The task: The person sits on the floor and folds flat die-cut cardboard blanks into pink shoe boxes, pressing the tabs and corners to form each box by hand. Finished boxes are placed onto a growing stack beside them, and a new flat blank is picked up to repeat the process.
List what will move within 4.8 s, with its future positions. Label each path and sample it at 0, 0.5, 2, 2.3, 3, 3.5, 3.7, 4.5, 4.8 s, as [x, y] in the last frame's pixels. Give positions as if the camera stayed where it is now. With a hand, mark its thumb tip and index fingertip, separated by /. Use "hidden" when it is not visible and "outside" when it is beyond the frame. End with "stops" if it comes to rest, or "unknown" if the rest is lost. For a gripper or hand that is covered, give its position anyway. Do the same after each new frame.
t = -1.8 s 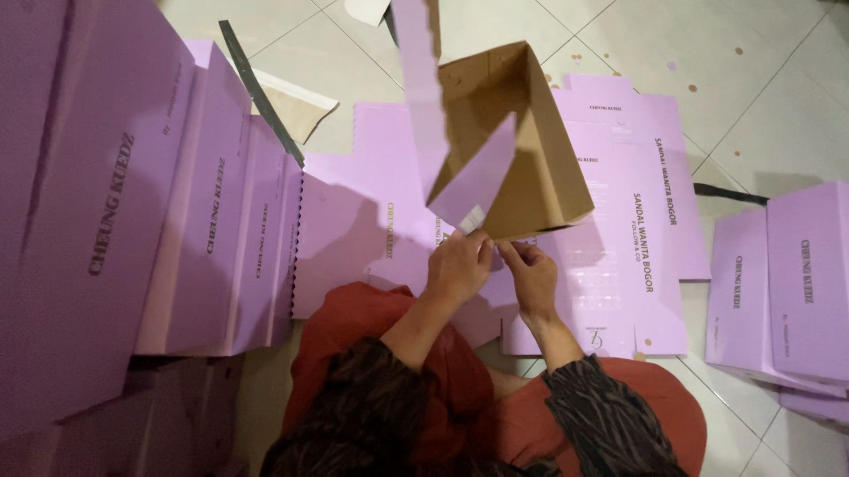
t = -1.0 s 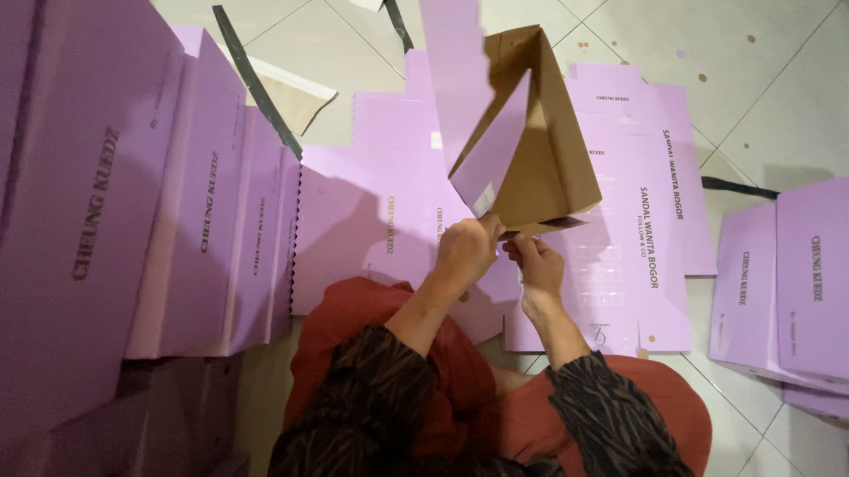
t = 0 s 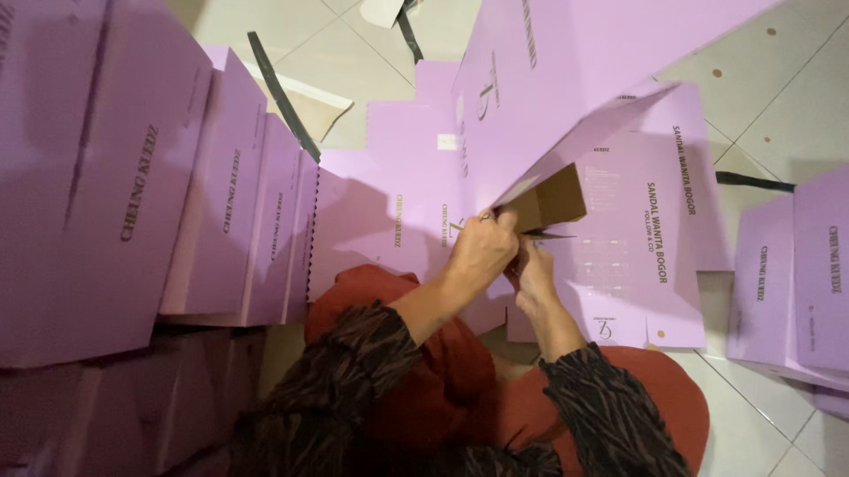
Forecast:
pink cardboard shoe box: [531, 146] [505, 146] [496, 142] [509, 153] [486, 146] [487, 144] [508, 153] [482, 144] [508, 166]
left hand: [494, 237]/[492, 235] [486, 238]/[487, 231] [490, 220]/[489, 219] [501, 229]/[500, 223] [491, 224]/[489, 222] [497, 232]/[494, 230] [493, 231]/[492, 227] [489, 245]/[487, 237] [480, 252]/[481, 244]
right hand: [518, 233]/[508, 240] [490, 240]/[482, 246] [483, 242]/[477, 247] [489, 245]/[484, 244] [480, 248]/[475, 248] [486, 247]/[477, 244] [485, 246]/[478, 245] [486, 248]/[477, 244] [476, 268]/[472, 267]

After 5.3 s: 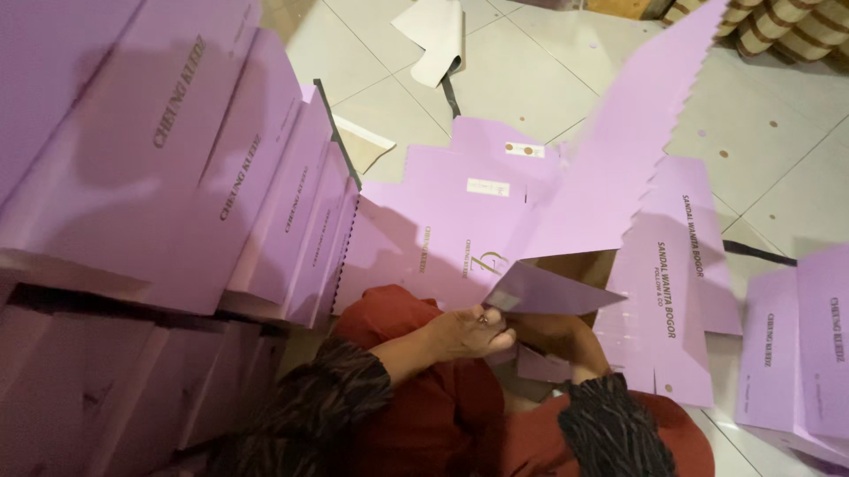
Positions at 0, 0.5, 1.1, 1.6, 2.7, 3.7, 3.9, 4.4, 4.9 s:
pink cardboard shoe box: [564, 265] [559, 275] [564, 286] [581, 297] [573, 295] [571, 291] [573, 287] [571, 273] [573, 274]
left hand: [496, 331]/[496, 336] [500, 336]/[492, 337] [498, 335]/[492, 333] [488, 318]/[477, 302] [484, 304]/[482, 286] [487, 295]/[488, 278] [486, 299]/[488, 276] [484, 286]/[480, 267] [491, 287]/[488, 277]
right hand: [498, 313]/[497, 317] [502, 317]/[498, 323] [503, 314]/[501, 317] [497, 318]/[495, 320] [487, 312]/[487, 309] [489, 300]/[482, 297] [489, 303]/[482, 301] [478, 321]/[486, 304] [496, 306]/[494, 296]

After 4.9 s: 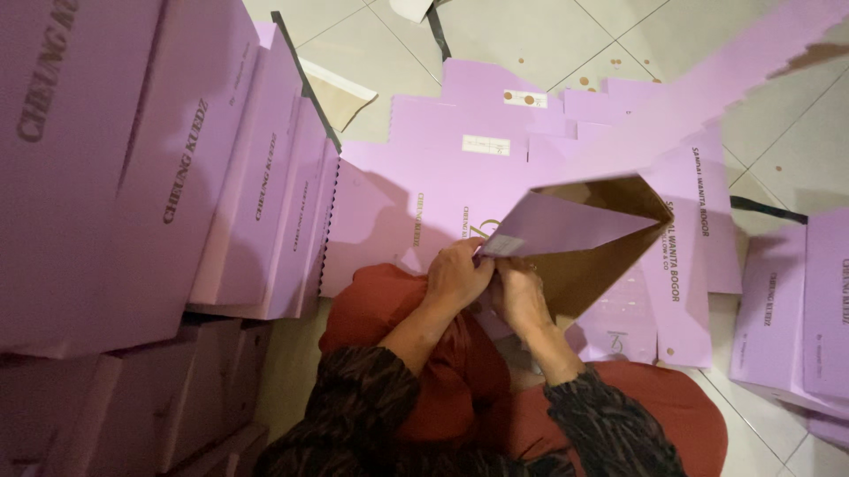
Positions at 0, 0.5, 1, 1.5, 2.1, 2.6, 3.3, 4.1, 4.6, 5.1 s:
pink cardboard shoe box: [577, 238] [572, 214] [570, 183] [485, 170] [500, 212] [470, 203] [472, 205] [473, 207] [477, 198] [476, 195]
left hand: [489, 255]/[484, 243] [474, 232]/[468, 219] [508, 281]/[519, 272] [520, 264]/[517, 259] [549, 270]/[538, 268] [534, 279]/[525, 273] [523, 285]/[517, 279] [522, 277]/[510, 281] [509, 275]/[510, 274] [504, 273]/[504, 272]
right hand: [494, 274]/[492, 264] [532, 334]/[526, 291] [527, 289]/[524, 283] [524, 267]/[527, 254] [528, 287]/[525, 278] [515, 283]/[515, 278] [516, 294]/[504, 291] [515, 293]/[503, 292] [522, 281]/[511, 289] [517, 272]/[513, 291]

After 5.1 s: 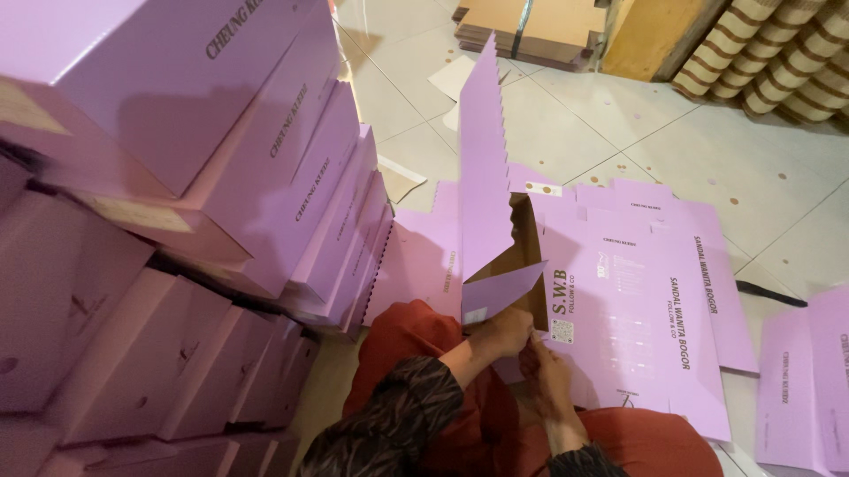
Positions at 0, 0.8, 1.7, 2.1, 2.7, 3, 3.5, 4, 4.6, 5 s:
pink cardboard shoe box: [501, 262] [499, 271] [495, 268] [487, 265] stops
left hand: [524, 334]/[524, 334] [532, 334]/[527, 336] [540, 342]/[537, 341] [536, 342]/[537, 340] [538, 335]/[532, 339] [539, 340]/[537, 341] [538, 340]/[536, 341] [537, 342]/[540, 341] [536, 346]/[538, 340] [541, 343]/[542, 331]
right hand: [534, 332]/[531, 349] [536, 353]/[526, 350] [533, 358]/[527, 355] [534, 359]/[526, 355] [531, 358]/[529, 361] [531, 358]/[529, 365] [534, 356]/[531, 361] [531, 360]/[531, 367] [539, 353]/[535, 353] [547, 340]/[538, 342]

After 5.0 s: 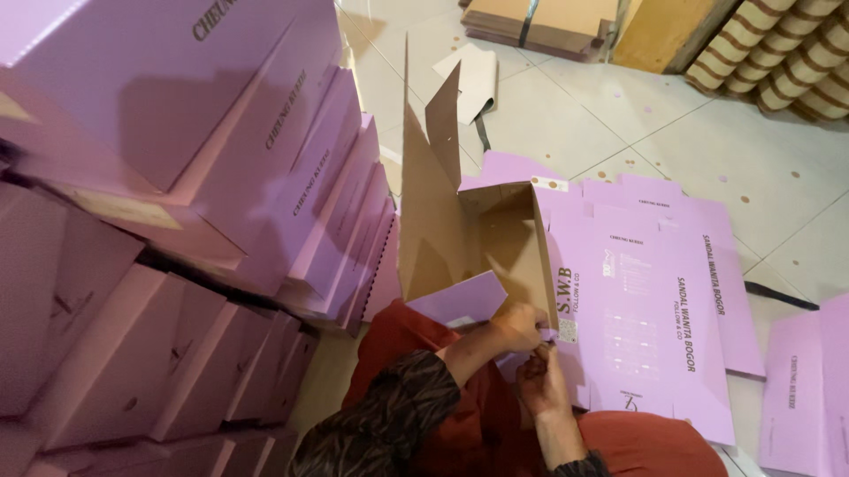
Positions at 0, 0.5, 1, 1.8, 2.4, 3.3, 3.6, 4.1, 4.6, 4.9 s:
left hand: [544, 340]/[545, 328] [544, 346]/[545, 337] [546, 342]/[545, 334] [542, 338]/[539, 337] [535, 339]/[542, 341] [532, 342]/[536, 340] [535, 351]/[534, 343] [541, 346]/[535, 341] [542, 344]/[544, 336] [539, 347]/[543, 339]
right hand: [550, 338]/[541, 339] [551, 345]/[538, 354] [545, 346]/[537, 352] [535, 343]/[533, 348] [536, 353]/[535, 352] [534, 357]/[532, 365] [533, 360]/[534, 371] [540, 350]/[551, 348] [547, 353]/[547, 351] [544, 355]/[545, 353]

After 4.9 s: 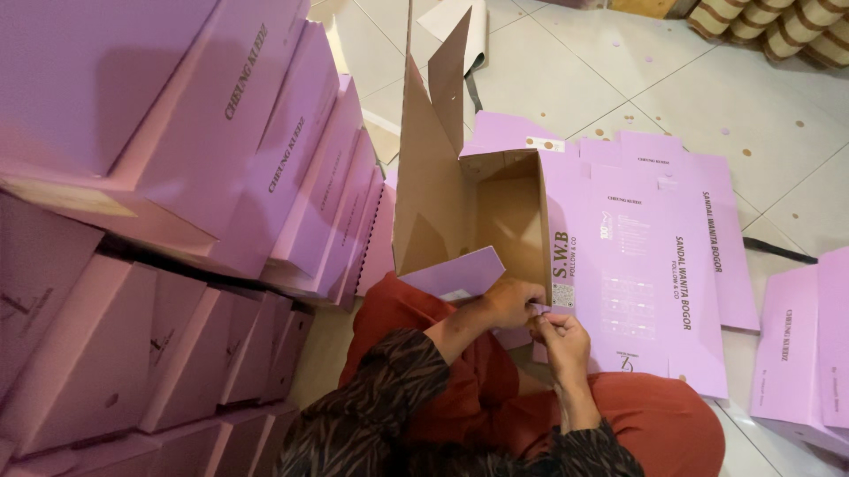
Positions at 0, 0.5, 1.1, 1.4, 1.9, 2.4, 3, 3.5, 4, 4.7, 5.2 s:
pink cardboard shoe box: [483, 228] [479, 233] [586, 262] [579, 265] [569, 269] [576, 275] [618, 292] [613, 303] [618, 307] [615, 315] [617, 317]
left hand: [537, 312]/[540, 304] [535, 320]/[543, 311] [514, 340]/[519, 340] [507, 347]/[515, 347] [503, 349]/[517, 348] [504, 343]/[503, 341] [507, 287]/[506, 279] [505, 287]/[503, 285] [511, 296]/[508, 291] [502, 294]/[507, 289] [510, 296]/[505, 291]
right hand: [541, 319]/[543, 317] [542, 326]/[549, 326] [528, 341]/[522, 321] [523, 343]/[518, 335] [511, 345]/[511, 347] [511, 326]/[508, 319] [515, 280]/[512, 288] [515, 288]/[513, 295] stops

